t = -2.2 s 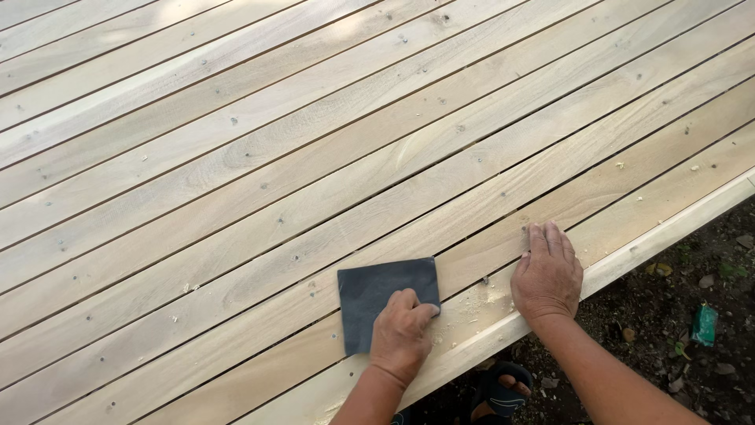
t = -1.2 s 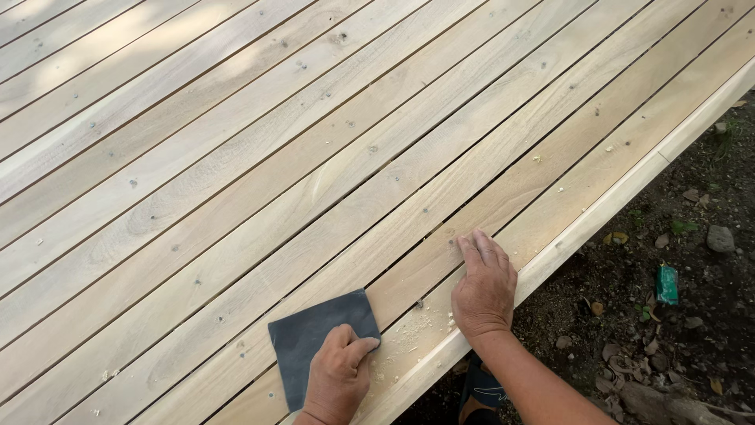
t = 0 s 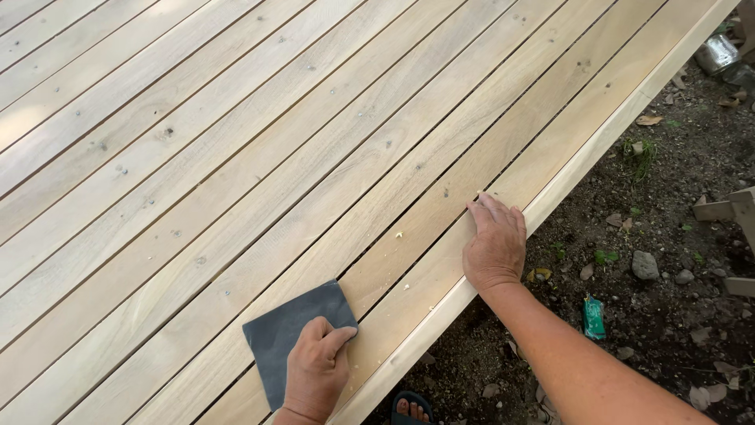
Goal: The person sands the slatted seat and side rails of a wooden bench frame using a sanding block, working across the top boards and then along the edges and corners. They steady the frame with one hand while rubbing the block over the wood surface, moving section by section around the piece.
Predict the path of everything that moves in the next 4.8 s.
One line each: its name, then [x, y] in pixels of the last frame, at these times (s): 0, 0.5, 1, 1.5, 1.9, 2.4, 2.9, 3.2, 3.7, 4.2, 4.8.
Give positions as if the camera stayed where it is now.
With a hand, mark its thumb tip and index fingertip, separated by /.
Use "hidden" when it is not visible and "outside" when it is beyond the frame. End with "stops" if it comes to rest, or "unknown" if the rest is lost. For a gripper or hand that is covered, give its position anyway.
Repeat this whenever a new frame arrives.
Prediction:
dark gray sandpaper sheet: [300, 341] [415, 223] [433, 206] [427, 212] [470, 166] [514, 118] [539, 93] [539, 92] [589, 42] [576, 55] outside
left hand: [346, 338]/[353, 329] [458, 228]/[466, 220] [476, 213]/[483, 207] [469, 221]/[477, 211] [515, 169]/[521, 160] [556, 122]/[562, 115] [580, 99]/[586, 92] [577, 96]/[587, 87] [634, 42]/[636, 38] [612, 60]/[620, 53] outside
right hand: [477, 233]/[467, 205] [487, 223]/[482, 195] [557, 159]/[544, 140] [559, 158]/[550, 135] [561, 159]/[567, 120] [598, 121]/[607, 81] [651, 62]/[654, 31] [654, 61]/[655, 29] [649, 59]/[664, 24] [708, 9]/outside outside

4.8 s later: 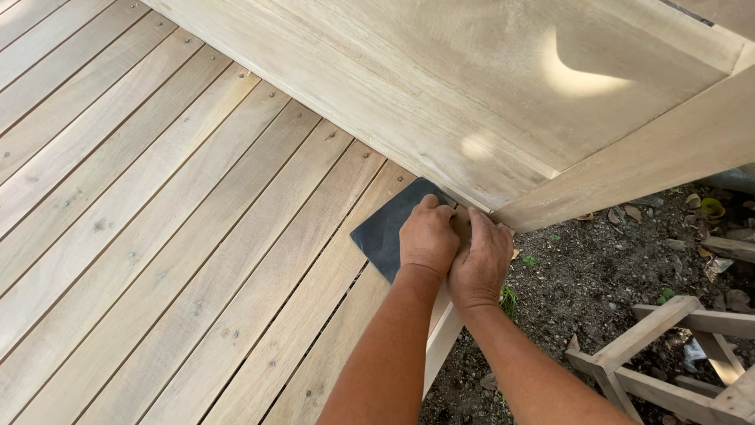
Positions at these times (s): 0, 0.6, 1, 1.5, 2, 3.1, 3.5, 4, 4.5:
dark gray sandpaper sheet: [403, 228] [370, 281] [301, 371] [312, 364] [308, 401] [323, 368] [320, 238] [289, 247] [309, 219]
left hand: [450, 225]/[452, 224] [413, 285]/[420, 273] [344, 396]/[344, 343] [354, 394]/[355, 340] [369, 416]/[369, 364] [375, 390]/[384, 342] [371, 248]/[370, 208] [329, 256]/[335, 219] [364, 213]/[356, 178]
right hand: [470, 237]/[472, 207] [472, 242]/[473, 210] [453, 270]/[460, 225] [425, 297]/[441, 260] [428, 299]/[439, 263] [429, 295]/[437, 252] [440, 274]/[440, 242] [441, 275]/[438, 244] [435, 278]/[438, 241]

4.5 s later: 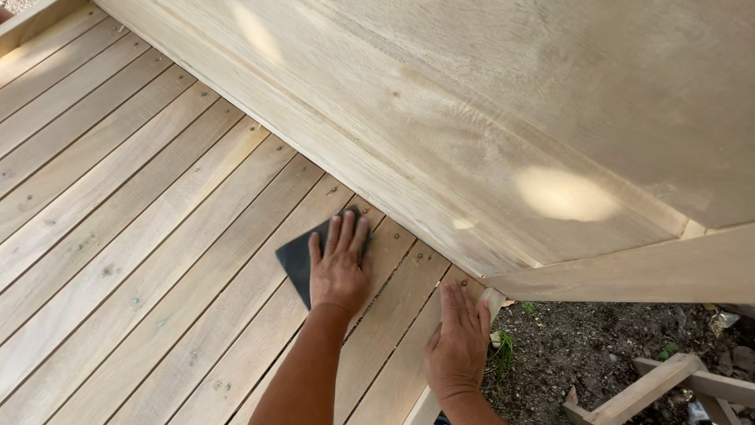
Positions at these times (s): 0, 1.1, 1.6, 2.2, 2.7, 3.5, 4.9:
dark gray sandpaper sheet: [323, 256] [361, 399] [388, 350] [326, 386] outside outside outside
left hand: [376, 252]/[369, 217] [414, 412]/[422, 370] [429, 356]/[426, 318] [372, 359]/[343, 327] outside/[312, 382] [291, 415]/[275, 375] outside/[376, 397]
right hand: [443, 320]/[448, 282] [466, 273]/[450, 256] [453, 276]/[447, 260] [437, 289]/[435, 269] [425, 303]/[429, 272] [388, 346]/[404, 306] [395, 348]/[399, 314]

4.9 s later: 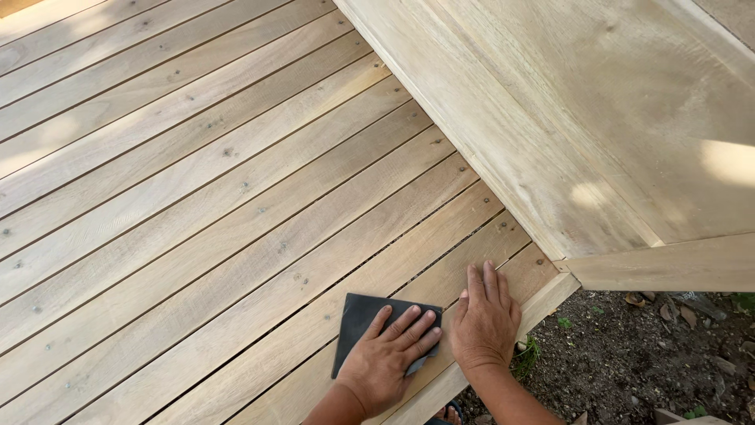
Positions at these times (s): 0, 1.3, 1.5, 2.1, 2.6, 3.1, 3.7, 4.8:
dark gray sandpaper sheet: [386, 340] [289, 346] [242, 274] [180, 318] [149, 363] outside outside outside
left hand: [424, 371]/[440, 328] [335, 362]/[339, 323] [294, 263]/[281, 232] [235, 299]/[219, 268] [203, 344]/[189, 309] outside/[211, 384] outside/[199, 410] outside
right hand: [465, 292]/[475, 265] [464, 289]/[468, 270] [462, 288]/[466, 270] [455, 288]/[470, 261] [330, 306]/[341, 262] [334, 304]/[345, 262] [336, 303]/[347, 262] [342, 297]/[344, 261]

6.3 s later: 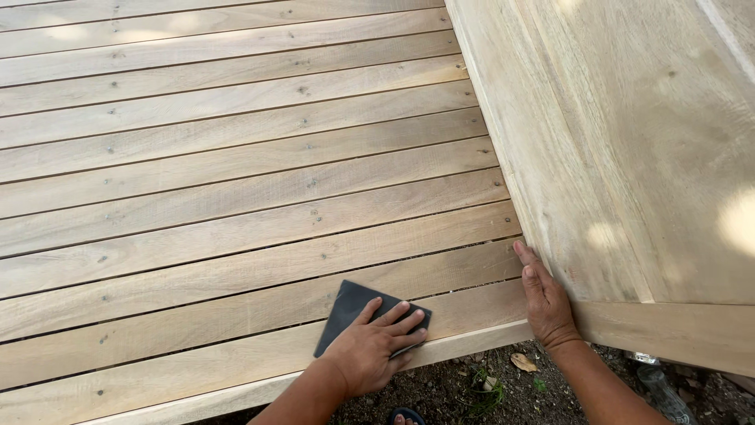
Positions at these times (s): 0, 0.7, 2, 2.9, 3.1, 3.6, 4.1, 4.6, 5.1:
dark gray sandpaper sheet: [372, 328] [405, 355] [492, 343] [354, 382] [422, 362] [278, 395] [193, 418] [183, 418] [228, 406]
left hand: [413, 356]/[427, 334] [453, 373]/[462, 340] [524, 376]/[546, 327] [400, 411]/[416, 361] [458, 389]/[470, 338] [325, 409]/[334, 362] [242, 421]/[247, 375] outside/[234, 382] [258, 423]/[265, 374]
right hand: [527, 264]/[518, 243] [565, 260]/[532, 235] [593, 235]/[535, 218] [543, 232]/[507, 236] [515, 238]/[483, 239] [413, 274]/[403, 264] [360, 293]/[360, 271] [310, 302]/[316, 281] [274, 311]/[283, 287]

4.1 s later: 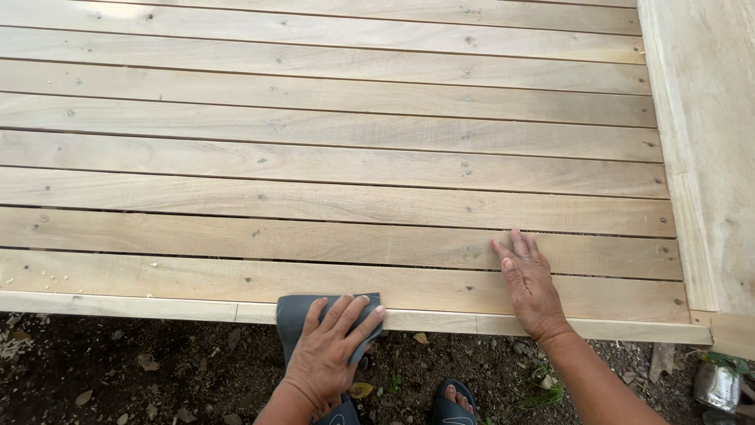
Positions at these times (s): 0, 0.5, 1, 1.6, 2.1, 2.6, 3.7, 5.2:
dark gray sandpaper sheet: [328, 331] [313, 328] [352, 330] [310, 329] [223, 332] [130, 330] [117, 322] [100, 325]
left hand: [367, 346]/[384, 306] [342, 346]/[366, 309] [380, 353]/[395, 310] [347, 343]/[357, 301] [278, 322]/[271, 281] [190, 314]/[190, 281] [175, 316]/[181, 283] [141, 316]/[145, 277]
right hand: [506, 257]/[495, 238] [450, 254]/[448, 236] [413, 254]/[416, 235] [374, 253]/[386, 230] [371, 249]/[383, 227] [373, 250]/[386, 227] [371, 255]/[385, 226] [221, 246]/[257, 212]

